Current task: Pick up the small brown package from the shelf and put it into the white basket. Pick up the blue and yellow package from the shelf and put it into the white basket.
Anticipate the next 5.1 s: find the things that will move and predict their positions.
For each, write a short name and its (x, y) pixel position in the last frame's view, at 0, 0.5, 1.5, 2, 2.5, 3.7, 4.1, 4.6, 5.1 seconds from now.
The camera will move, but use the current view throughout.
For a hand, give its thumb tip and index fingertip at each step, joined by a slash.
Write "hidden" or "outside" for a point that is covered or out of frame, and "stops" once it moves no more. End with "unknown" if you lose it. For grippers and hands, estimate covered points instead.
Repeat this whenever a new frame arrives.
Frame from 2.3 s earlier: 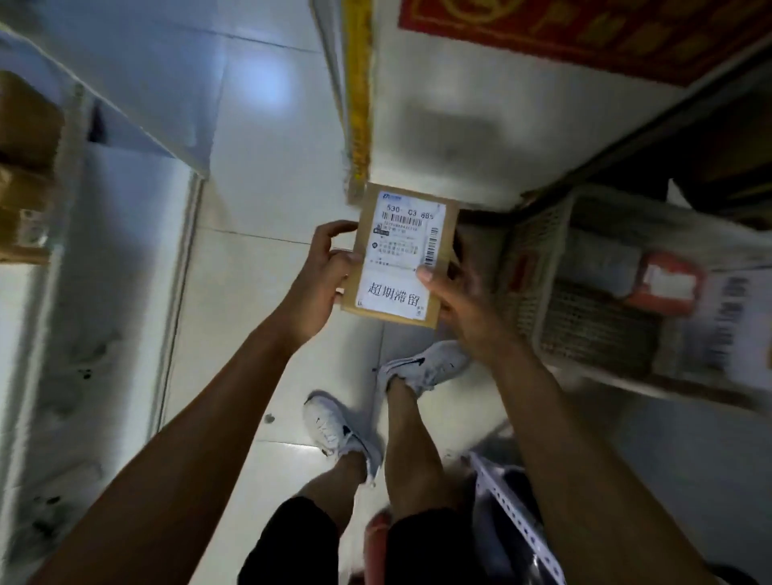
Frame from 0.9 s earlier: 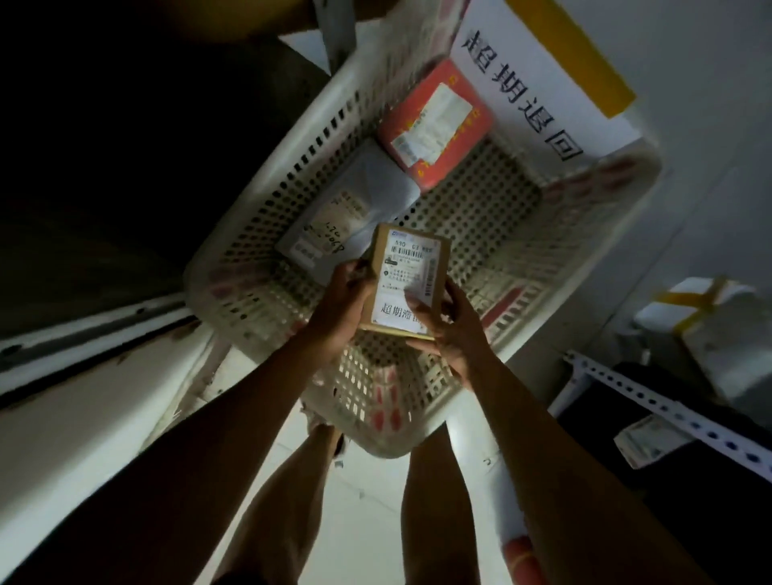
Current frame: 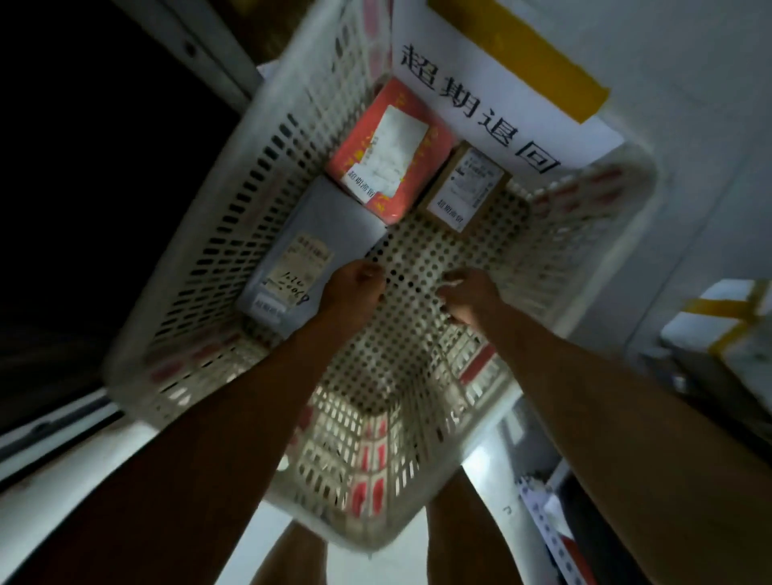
left hand: (385, 275)/(383, 286) (251, 501)/(256, 490) outside outside outside outside outside outside outside
right hand: (435, 294)/(441, 285) (365, 524)/(369, 501) outside outside outside outside outside outside outside

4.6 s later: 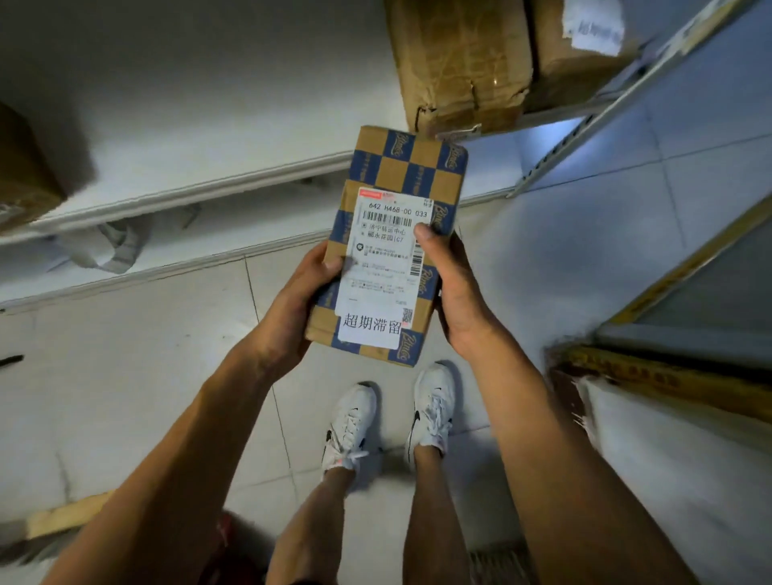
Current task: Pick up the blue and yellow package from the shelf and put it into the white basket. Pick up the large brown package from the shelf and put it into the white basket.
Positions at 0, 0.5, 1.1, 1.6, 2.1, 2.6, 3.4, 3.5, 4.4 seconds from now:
blue and yellow checkered package: (388, 245) (561, 482) outside outside outside outside outside outside hidden
left hand: (348, 262)/(359, 249) (512, 451)/(515, 424) outside outside outside outside outside outside (462, 378)/(482, 375)
right hand: (408, 234)/(406, 224) (600, 486)/(571, 450) outside outside outside outside outside outside (527, 411)/(527, 386)

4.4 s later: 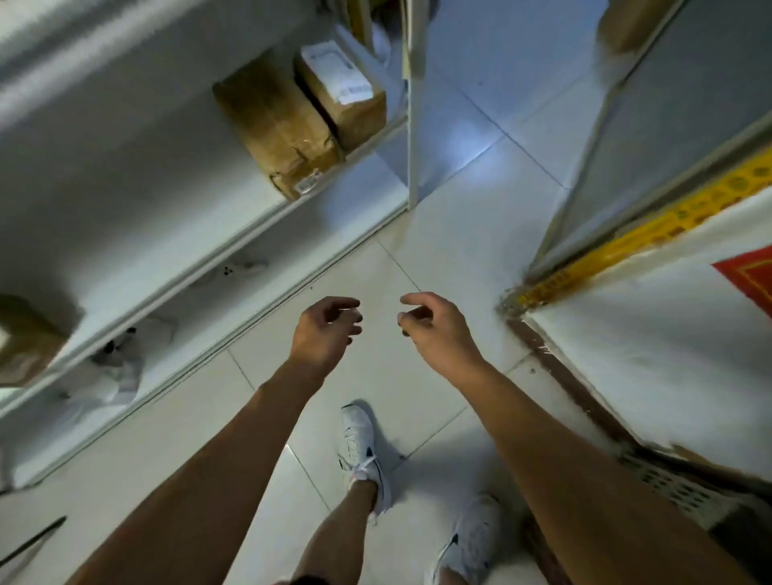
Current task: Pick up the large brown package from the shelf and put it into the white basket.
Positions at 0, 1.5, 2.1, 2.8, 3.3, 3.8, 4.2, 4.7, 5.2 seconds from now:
large worn brown package: (277, 127) (288, 203) (307, 248) (306, 251) (314, 291) (323, 332) (389, 325) (508, 418) (539, 548)
left hand: (351, 316)/(361, 307) (255, 214)/(281, 222) (194, 208)/(242, 213) (270, 291)/(289, 278) unknown
right hand: (400, 315)/(397, 302) (299, 240)/(288, 253) (311, 244)/(301, 227) (305, 213)/(332, 223) unknown

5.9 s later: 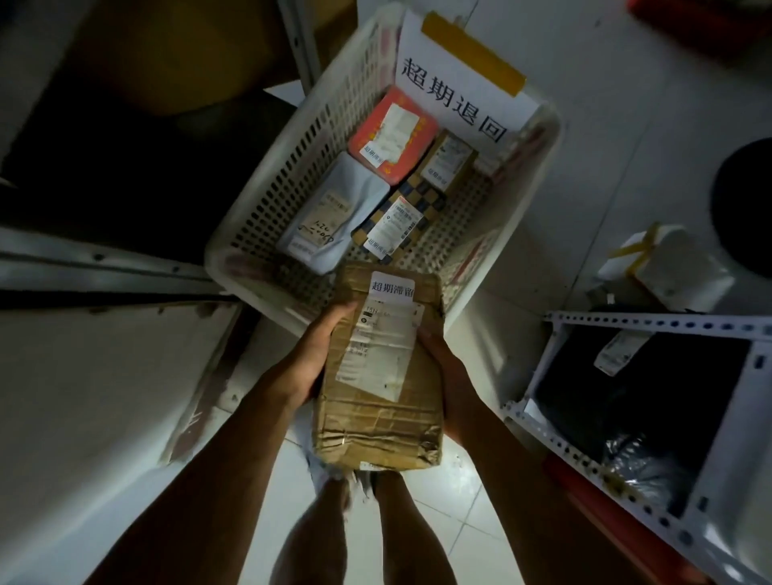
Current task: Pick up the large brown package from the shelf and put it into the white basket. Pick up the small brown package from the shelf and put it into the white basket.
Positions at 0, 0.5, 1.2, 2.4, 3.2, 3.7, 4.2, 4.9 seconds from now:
large worn brown package: (381, 365) (366, 268) (366, 197) (391, 124) stops
left hand: (359, 300)/(378, 318) (361, 212)/(368, 217) (366, 157)/(365, 145) (338, 251)/(334, 252) outside/(156, 581) outside outside outside
right hand: (413, 330)/(396, 326) (393, 229)/(386, 246) (391, 171)/(401, 179) (363, 271)/(368, 255) (184, 552)/(168, 554) outside outside outside

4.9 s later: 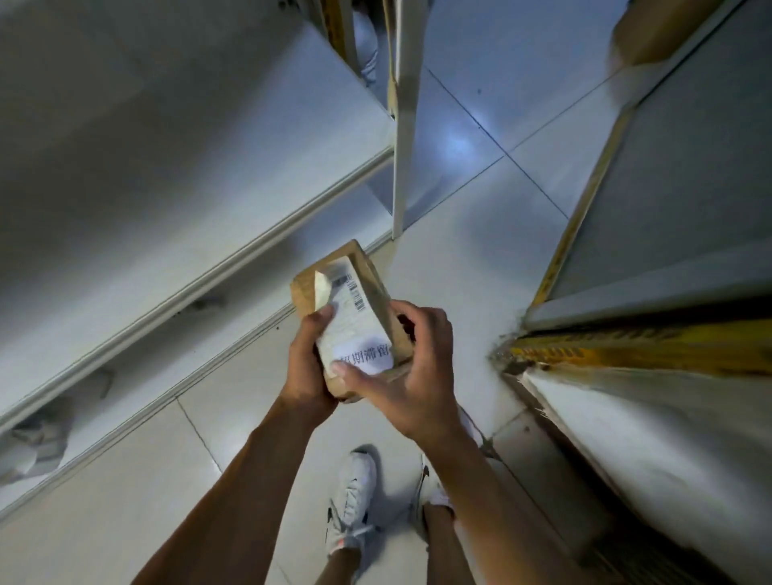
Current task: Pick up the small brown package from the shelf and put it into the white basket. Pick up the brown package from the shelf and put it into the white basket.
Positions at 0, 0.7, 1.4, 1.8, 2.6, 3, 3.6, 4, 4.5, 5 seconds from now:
small brown box with peeling white label: (352, 320) (432, 423) outside outside outside outside outside hidden hidden hidden
left hand: (338, 312)/(369, 309) (449, 419)/(427, 381) outside outside outside outside outside unknown
right hand: (339, 363)/(389, 308) (453, 453)/(478, 423) outside outside outside outside outside unknown

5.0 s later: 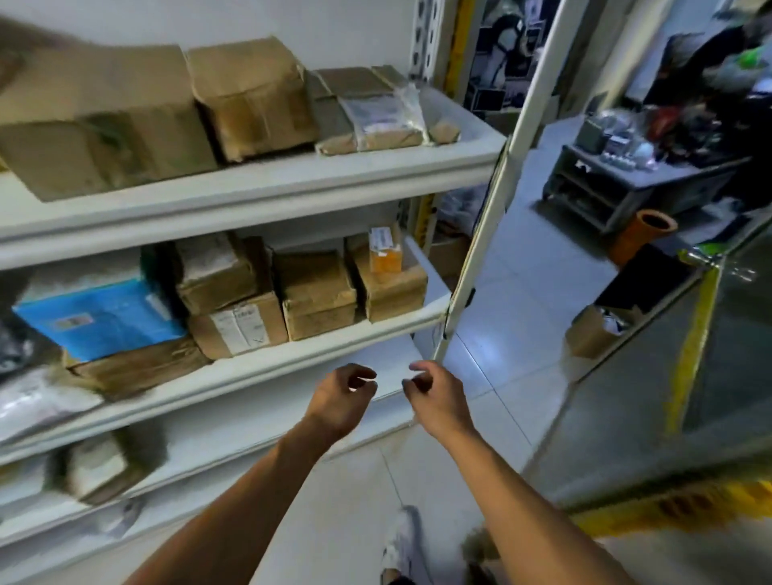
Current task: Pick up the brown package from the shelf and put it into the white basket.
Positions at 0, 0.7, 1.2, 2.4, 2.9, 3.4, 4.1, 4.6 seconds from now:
tiny orange box with white label: (385, 248) (377, 245) (386, 280) (360, 254) hidden hidden (357, 242) (357, 242)
brown cardboard package with barcode label: (388, 281) (388, 281) (388, 281) (395, 319) (396, 321) (398, 318) (402, 302) (413, 320)
left hand: (374, 384)/(376, 379) (362, 271)/(365, 271) (371, 251)/(379, 263) (347, 224)/(339, 231) unknown
right hand: (404, 384)/(407, 370) (387, 223)/(384, 232) (400, 284)/(402, 267) (382, 343)/(418, 287) (384, 348)/(421, 288) (379, 340)/(420, 285) (419, 282)/(405, 292) (420, 297)/(427, 285)

